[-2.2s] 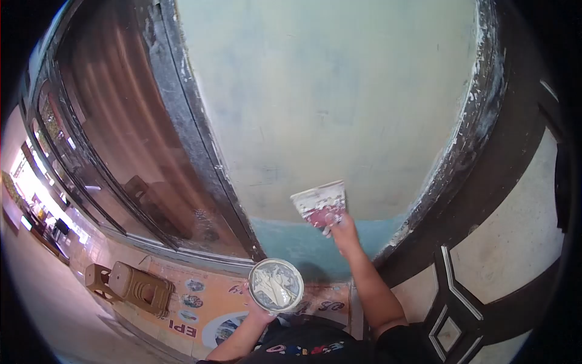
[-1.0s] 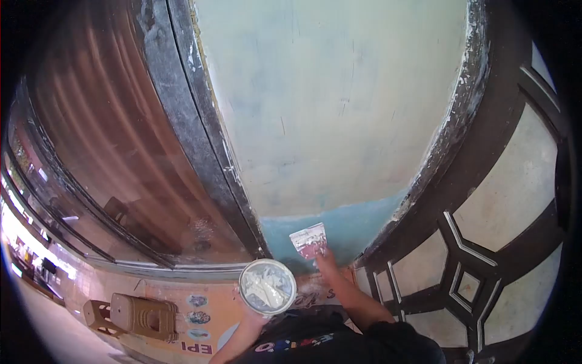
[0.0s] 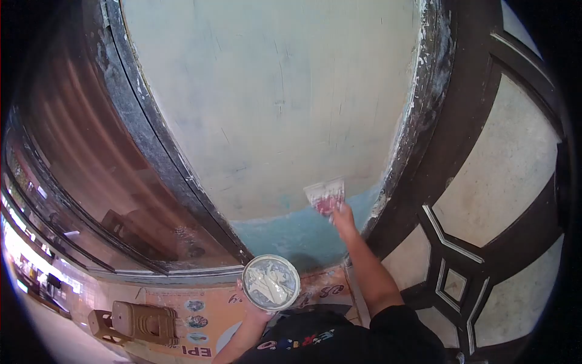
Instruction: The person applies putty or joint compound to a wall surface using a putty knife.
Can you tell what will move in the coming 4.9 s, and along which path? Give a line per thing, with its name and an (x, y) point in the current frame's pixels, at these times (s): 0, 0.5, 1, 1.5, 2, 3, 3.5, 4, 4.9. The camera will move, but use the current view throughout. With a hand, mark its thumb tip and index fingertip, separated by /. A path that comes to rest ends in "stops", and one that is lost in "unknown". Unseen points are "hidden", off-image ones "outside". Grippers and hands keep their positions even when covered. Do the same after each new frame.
red putty knife: (326, 197) (329, 200) (329, 207) (314, 184) (297, 161) (346, 167) (337, 225) (314, 201) (314, 165)
round lid with putty: (271, 282) (290, 278) (299, 272) (282, 270) (274, 271) (287, 266) (300, 266) (295, 275) (281, 279)
left hand: (235, 284)/(262, 268) (256, 278)/(282, 262) (264, 271)/(289, 256) (247, 269)/(274, 255) (240, 266)/(268, 254) (255, 259)/(284, 249) (268, 263)/(294, 250) (262, 277)/(286, 261) (249, 272)/(278, 262)
right hand: (332, 201)/(329, 204) (334, 206)/(333, 208) (335, 213)/(334, 217) (318, 189)/(316, 197) (307, 171)/(302, 181) (358, 174)/(351, 179) (345, 231)/(344, 232) (322, 205)/(321, 209) (326, 172)/(320, 178)

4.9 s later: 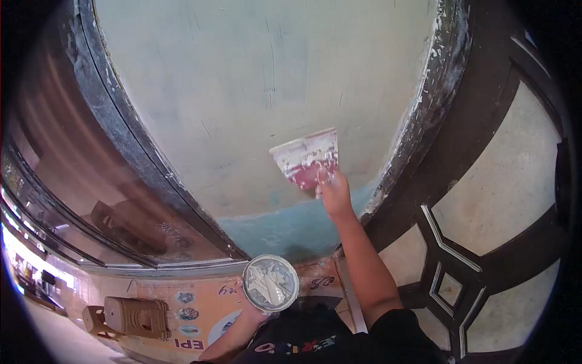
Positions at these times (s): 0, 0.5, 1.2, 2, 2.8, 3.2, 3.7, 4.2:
red putty knife: (307, 161) (317, 205) (305, 151) (324, 220) (303, 193) (308, 179) (318, 182) (324, 197)
left hand: (236, 276)/(267, 264) (229, 280)/(256, 266) (228, 282)/(259, 265) (231, 286)/(260, 267) (224, 286)/(252, 269) unknown
right hand: (321, 169)/(314, 175) (326, 215)/(322, 216) (315, 159)/(310, 167) (333, 225)/(329, 229) (311, 202)/(309, 206) (318, 190)/(315, 195) (331, 190)/(325, 190) (336, 205)/(331, 205)

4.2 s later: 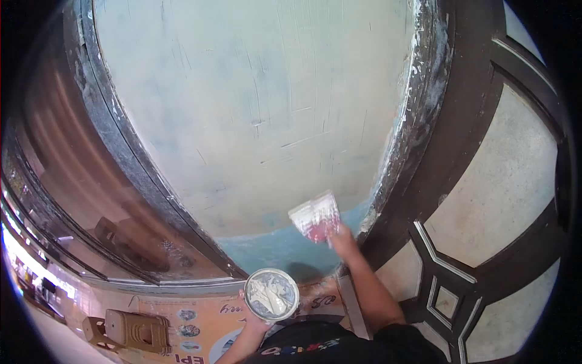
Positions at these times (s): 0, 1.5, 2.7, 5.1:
red putty knife: (316, 217) outside outside (233, 204)
round lid with putty: (272, 294) (251, 277) (241, 276) (195, 254)
left hand: (238, 290)/(268, 277) (214, 276)/(244, 257) (206, 275)/(234, 256) (145, 278)/(171, 230)
right hand: (327, 225)/(323, 224) outside outside (268, 211)/(256, 191)

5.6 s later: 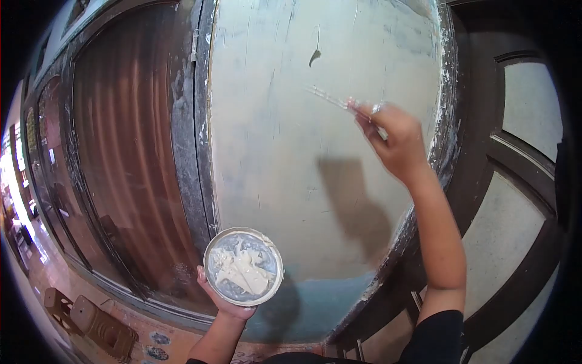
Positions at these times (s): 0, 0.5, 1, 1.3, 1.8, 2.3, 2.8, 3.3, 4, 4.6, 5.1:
red putty knife: (338, 102) outside (301, 26) (294, 104) (287, 237) (289, 264) (272, 238) (275, 242) (309, 65) (302, 66) (297, 76)
round lid with putty: (243, 267) (240, 266) (239, 274) (241, 277) (242, 283) (236, 277) (239, 244) (236, 247) (233, 255) stops
left hand: (197, 268)/(233, 242) (193, 267)/(228, 245) (203, 269)/(233, 258) (207, 269)/(236, 261) (210, 275)/(236, 268) (205, 272)/(229, 263) (207, 242)/(233, 230) (205, 243)/(229, 231) (201, 252)/(225, 239) (201, 254)/(225, 242) (206, 253)/(230, 241)
right hand: (365, 121)/(355, 104) outside (322, 33)/(313, 24) (311, 121)/(300, 108) (293, 250)/(288, 241) (292, 273)/(294, 263) (282, 239)/(279, 223) (285, 235)/(282, 222) (317, 70)/(320, 54) (311, 74)/(310, 56) (308, 88)/(306, 70)

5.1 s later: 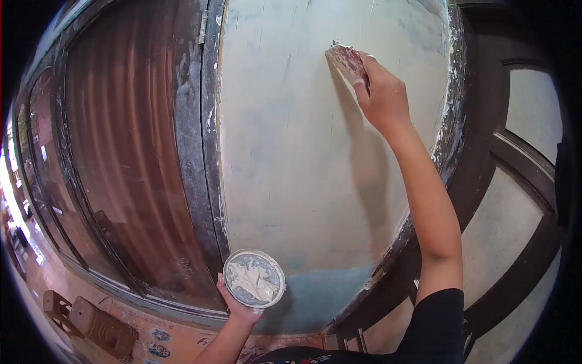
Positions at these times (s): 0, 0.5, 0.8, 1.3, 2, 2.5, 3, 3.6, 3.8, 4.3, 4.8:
red putty knife: (347, 63) (357, 53) (356, 51) (372, 26) outside (332, 74) (319, 209) (303, 285) (304, 285) (300, 279) (296, 267)
round lid with putty: (254, 278) (257, 279) (260, 279) (259, 276) (250, 271) (259, 281) (256, 298) (257, 307) (257, 309) (257, 308) (242, 315)
left hand: (217, 274)/(246, 259) (221, 275)/(250, 259) (223, 276)/(251, 259) (222, 275)/(250, 257) (214, 270)/(241, 254) (225, 275)/(253, 263) (223, 293)/(249, 281) (224, 300)/(251, 291) (225, 301)/(251, 292) (224, 303)/(249, 291) (210, 309)/(236, 298)
right hand: (360, 79)/(359, 56) (370, 70)/(368, 46) (368, 65)/(368, 43) (387, 39)/(383, 18) outside (349, 97)/(341, 90) (320, 228)/(316, 218) (305, 299)/(302, 290) (307, 301)/(305, 292) (315, 279)/(312, 272) (301, 269)/(299, 272)

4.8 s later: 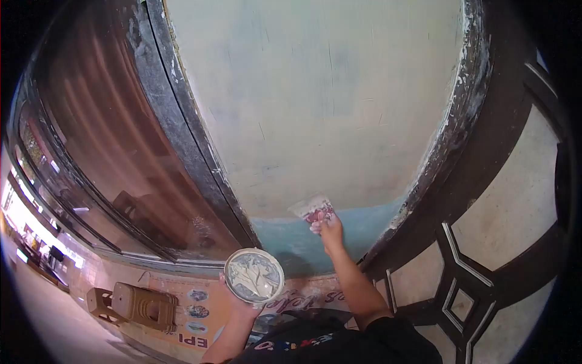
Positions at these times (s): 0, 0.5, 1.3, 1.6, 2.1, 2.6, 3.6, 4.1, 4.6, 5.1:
red putty knife: (314, 212) (316, 214) (327, 219) (327, 227) (330, 223) (358, 208) (355, 205) (332, 205) (302, 206) (271, 199)
round lid with putty: (254, 276) (252, 274) (269, 230) (270, 226) (286, 230) (317, 233) (325, 229) (306, 228) (282, 222) (271, 218)
left hand: (219, 273)/(246, 257) (219, 270)/(245, 256) (229, 228)/(262, 211) (236, 233)/(266, 209) (266, 259)/(283, 210) (289, 253)/(311, 209) (286, 241)/(310, 212) (262, 239)/(289, 210) (237, 231)/(269, 203) (226, 225)/(257, 202)
right hand: (319, 215)/(318, 218) (323, 219)/(320, 221) (349, 216)/(344, 210) (346, 218)/(342, 212) (350, 218)/(348, 207) (374, 207)/(374, 194) (368, 207)/(359, 194) (350, 205)/(341, 189) (323, 211)/(312, 195) (293, 211)/(279, 200)

